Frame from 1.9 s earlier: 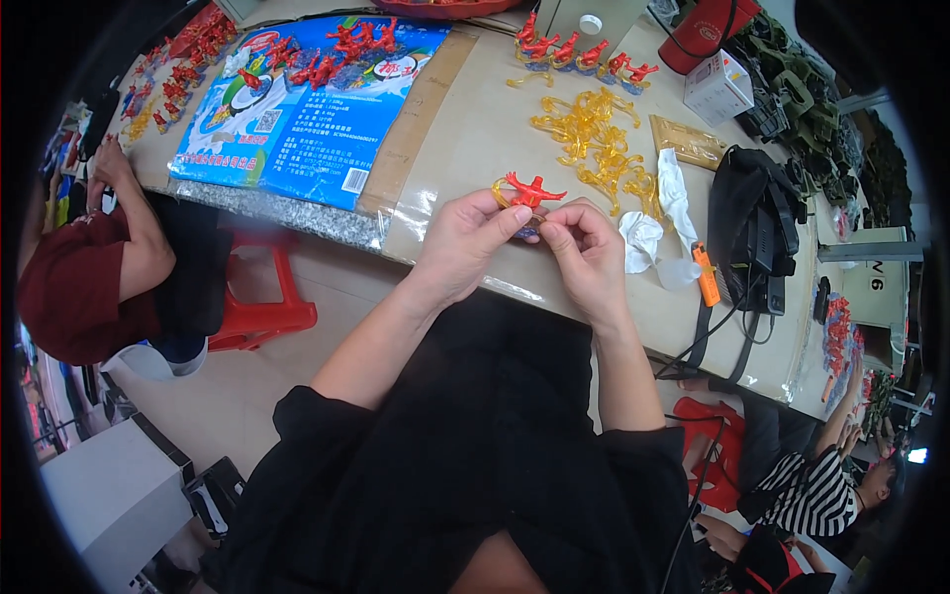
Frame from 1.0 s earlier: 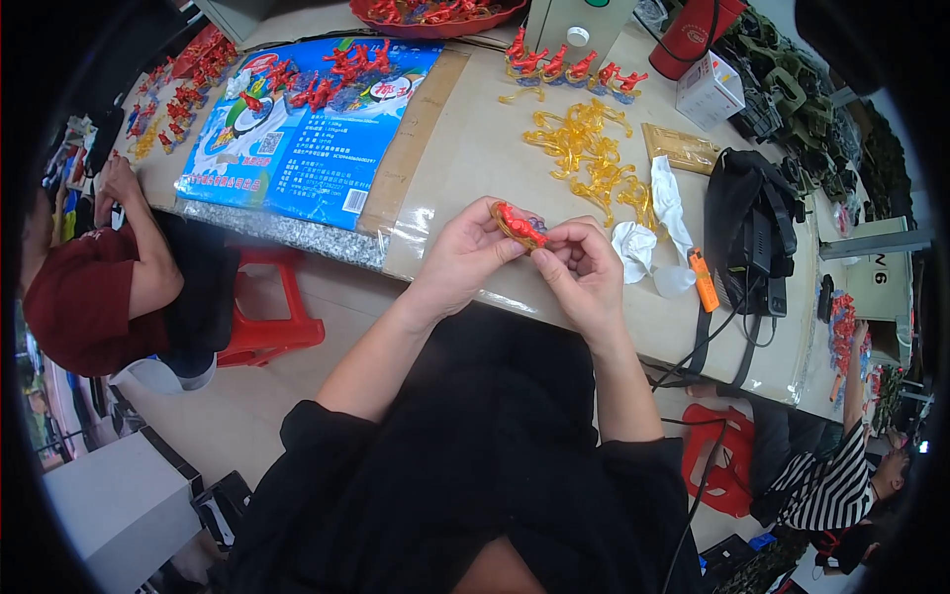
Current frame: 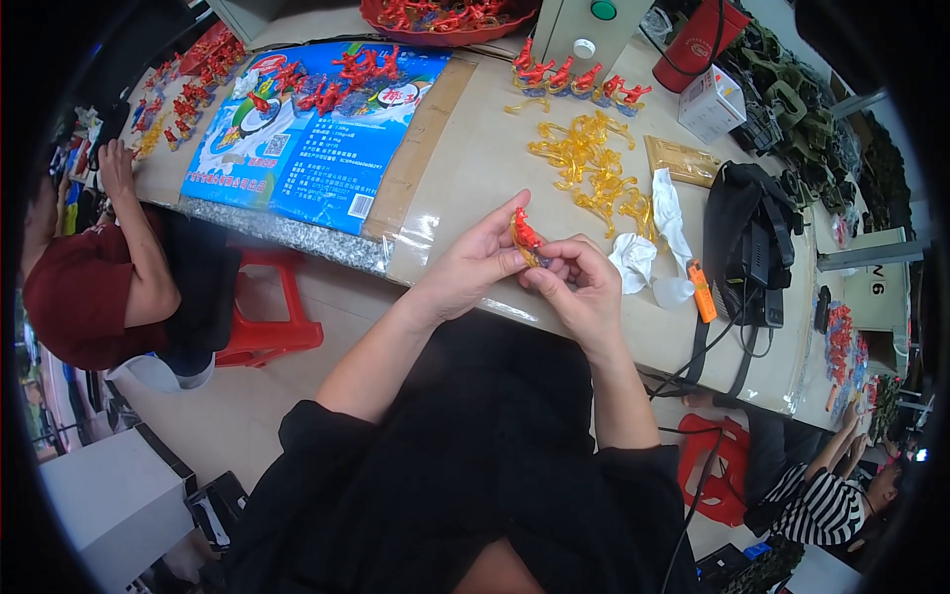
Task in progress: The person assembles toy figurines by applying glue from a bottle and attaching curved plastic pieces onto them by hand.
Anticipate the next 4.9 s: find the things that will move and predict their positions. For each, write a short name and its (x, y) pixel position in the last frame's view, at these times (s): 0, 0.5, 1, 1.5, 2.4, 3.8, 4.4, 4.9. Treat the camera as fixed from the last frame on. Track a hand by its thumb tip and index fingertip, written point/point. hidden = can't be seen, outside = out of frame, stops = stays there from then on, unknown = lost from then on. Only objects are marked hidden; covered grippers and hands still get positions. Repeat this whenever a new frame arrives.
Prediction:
red toy figurine on blue base: (525, 238) (539, 233) (540, 239) (541, 247) (534, 244) (646, 104) stops
red toy figurine on blue base: hidden hidden hidden hidden hidden hidden (337, 96) (306, 101)
left hand: (529, 253)/(529, 199) (530, 252)/(539, 234) (529, 254)/(538, 240) (533, 266)/(539, 247) (529, 263)/(535, 240) (620, 130)/(618, 120) (333, 106)/(331, 84) (326, 115)/(332, 102)
right hand: (534, 273)/(541, 254) (551, 256)/(551, 245) (547, 258)/(550, 241) (541, 267)/(549, 248) (537, 270)/(549, 243) (570, 306)/(574, 297) (577, 292)/(579, 288) (573, 295)/(573, 288)

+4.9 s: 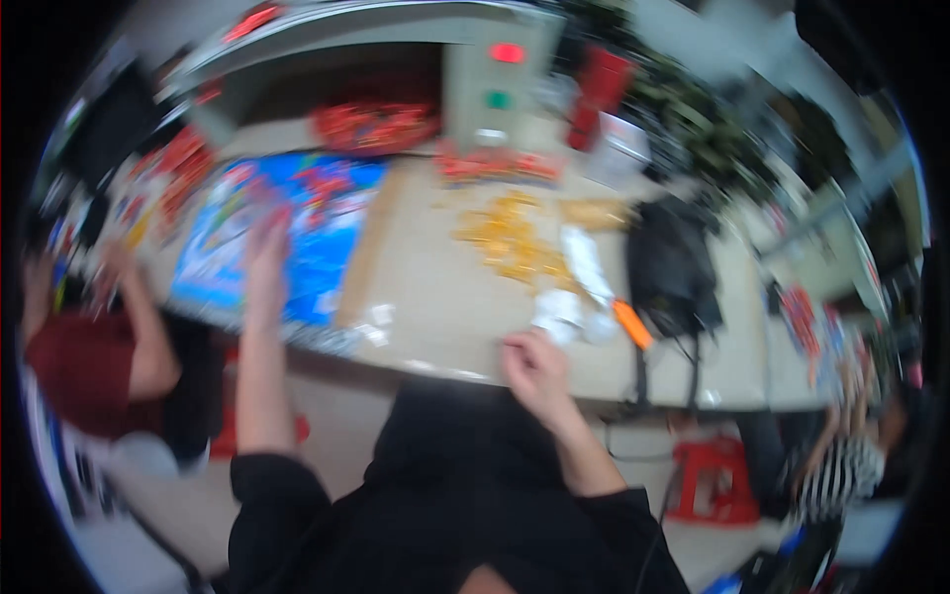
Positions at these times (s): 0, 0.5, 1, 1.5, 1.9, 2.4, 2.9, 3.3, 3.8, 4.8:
red toy figurine on blue base: (272, 212) (488, 323) (516, 310) (472, 282) (488, 293) (485, 290) (486, 293) (492, 301) stops
white glue bottle with yellow nozzle: (598, 327) (598, 327) (598, 327) (598, 327) (600, 326) (580, 301) (573, 299) (563, 300) (551, 314) (548, 318)
left hand: (288, 225)/(292, 213) (480, 329)/(491, 304) (521, 336)/(522, 301) (479, 302)/(482, 279) (490, 319)/(493, 297) (492, 322)/(494, 306) (488, 321)/(480, 291) (491, 321)/(484, 301) (499, 328)/(484, 310) (501, 331)/(485, 313)
right hand: (511, 351)/(509, 345) (497, 354)/(502, 327) (522, 337)/(532, 315) (639, 363)/(659, 359) (592, 339)/(619, 318) (601, 308)/(591, 286) (602, 301)/(590, 289) (578, 304)/(577, 291) (554, 325)/(570, 309) (545, 330)/(563, 315)

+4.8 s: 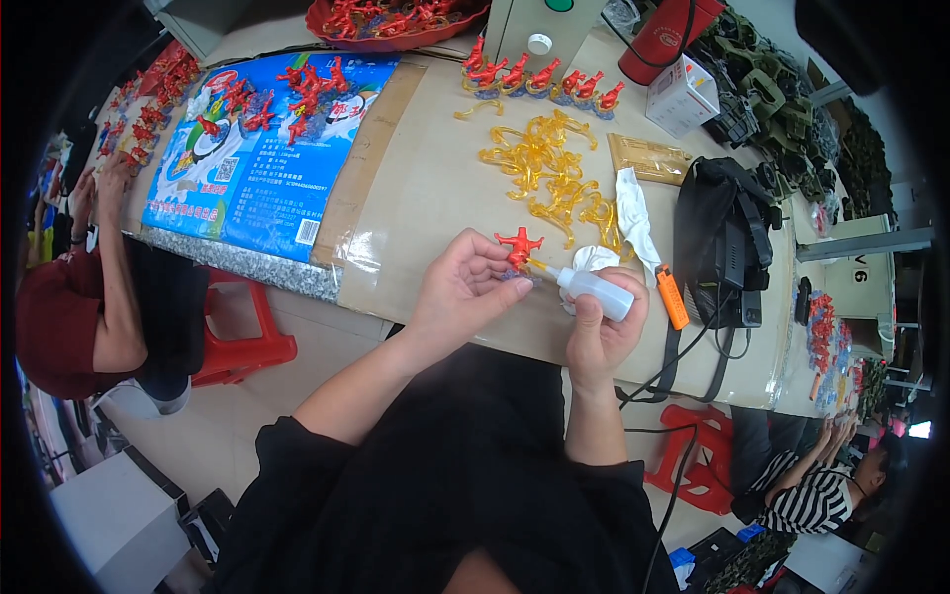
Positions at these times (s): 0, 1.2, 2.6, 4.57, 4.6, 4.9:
red toy figurine on blue base: (518, 252) (516, 249) (511, 246) (511, 236) stops
white glue bottle with yellow nozzle: (594, 291) (595, 285) (607, 282) (617, 285) (616, 285) (625, 293)
left hand: (526, 288)/(509, 261) (524, 280)/(508, 254) (513, 281)/(500, 238) (519, 275)/(504, 242) (516, 272)/(504, 241) (499, 272)/(513, 248)
right hand: (581, 297)/(604, 281) (590, 288)/(607, 270) (625, 284)/(618, 269) (636, 288)/(632, 270) (633, 288)/(632, 270) (625, 297)/(636, 275)

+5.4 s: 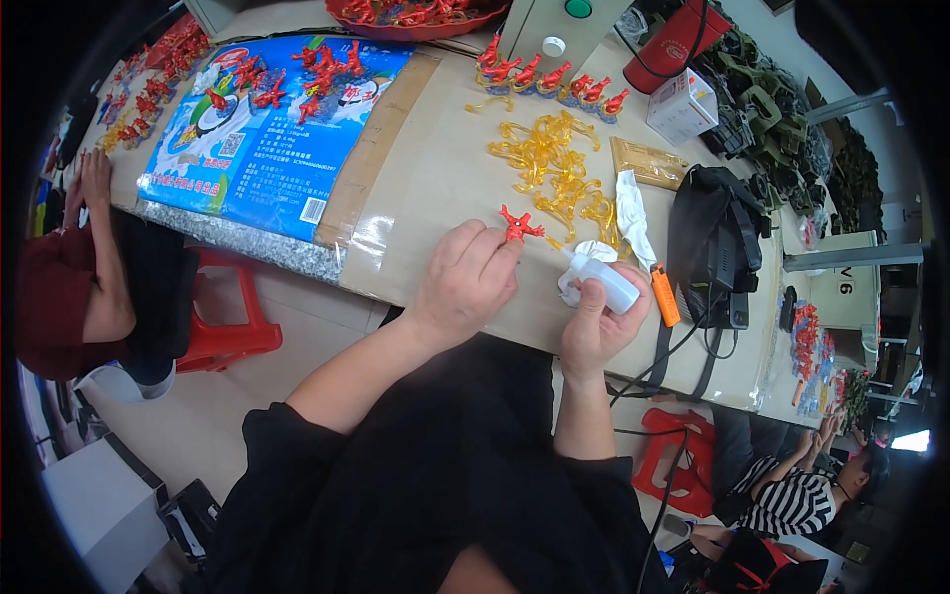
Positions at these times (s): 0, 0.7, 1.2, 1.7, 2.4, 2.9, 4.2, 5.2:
red toy figurine on blue base: (517, 229) (516, 228) (515, 228) (497, 214) (498, 213) (497, 214) (515, 223) (515, 225)
white glue bottle with yellow nozzle: (610, 283) (590, 281) (592, 280) (653, 289) (642, 298) stops
curved yellow plastic piece: hidden hidden hidden hidden (609, 223) (549, 217) (520, 235) (505, 233)

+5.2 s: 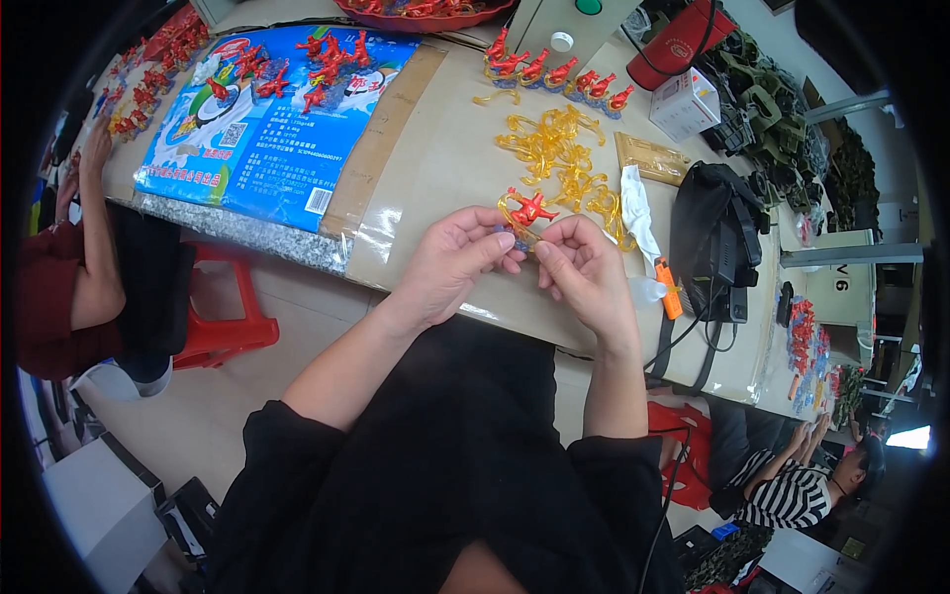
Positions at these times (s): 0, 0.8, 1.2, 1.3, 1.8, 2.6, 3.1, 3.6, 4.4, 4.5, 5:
red toy figurine on blue base: (525, 217) (527, 218) (527, 218) (524, 218) (522, 224) (520, 233) (518, 240) (516, 239) stops
curved yellow plastic piece: (515, 224) (511, 218) (510, 217) (505, 218) (501, 227) (501, 228) (498, 235) stops
left hand: (509, 238)/(516, 223) (509, 240)/(519, 227) (511, 241)/(518, 225) (510, 242)/(516, 226) (508, 248)/(512, 233) (506, 250)/(509, 241) (505, 257)/(504, 244) (504, 256)/(497, 246) stops
right hand: (542, 247)/(545, 243) (541, 244)/(542, 243) (538, 244)/(540, 242) (536, 246)/(538, 243) (526, 262)/(536, 253) (526, 263)/(537, 258) (523, 268)/(533, 264) (520, 268)/(530, 262) (527, 268)/(522, 260) stops

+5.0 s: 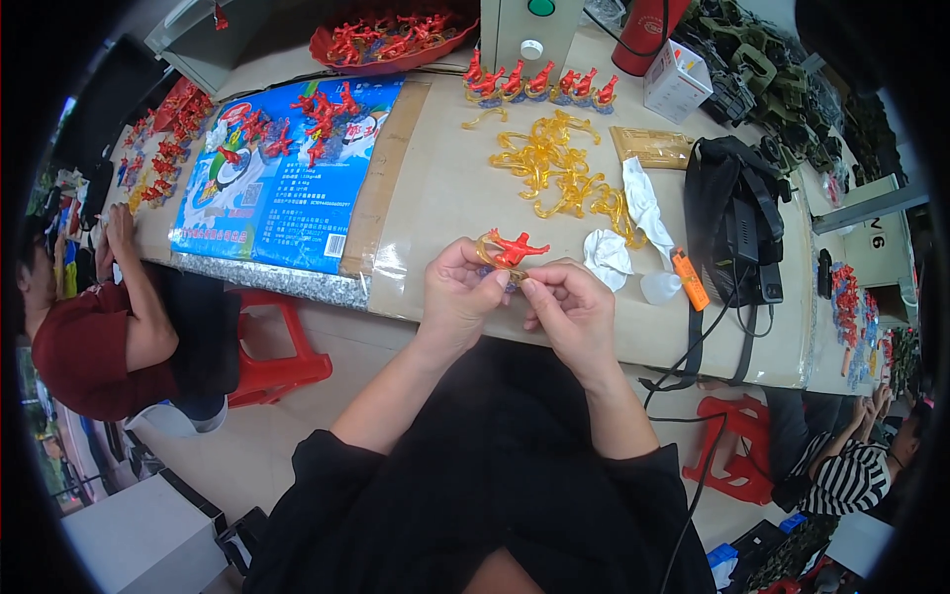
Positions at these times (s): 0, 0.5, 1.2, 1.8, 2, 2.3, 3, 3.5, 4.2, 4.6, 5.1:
red toy figurine on blue base: (512, 255) (512, 244) (530, 255) (528, 305) (527, 306) (528, 288) (517, 266) stops
curved yellow plastic piece: (494, 255) (496, 249) (546, 273) (548, 305) (548, 305) (543, 290) (531, 255) stops
left hand: (508, 273)/(498, 262) (511, 269)/(500, 256) (516, 287)/(523, 269) (527, 322)/(532, 281) (526, 320)/(531, 285) (524, 304)/(527, 266) (521, 278)/(527, 253) (522, 262)/(524, 235) unknown
right hand: (530, 287)/(526, 281) (538, 281)/(534, 272) (534, 284)/(539, 259) (549, 310)/(545, 284) (547, 307)/(547, 281) (543, 298)/(544, 269) (544, 261)/(544, 259) (542, 251)/(541, 251) (540, 256)/(546, 256) (540, 259)/(547, 261) (538, 262)/(543, 254)

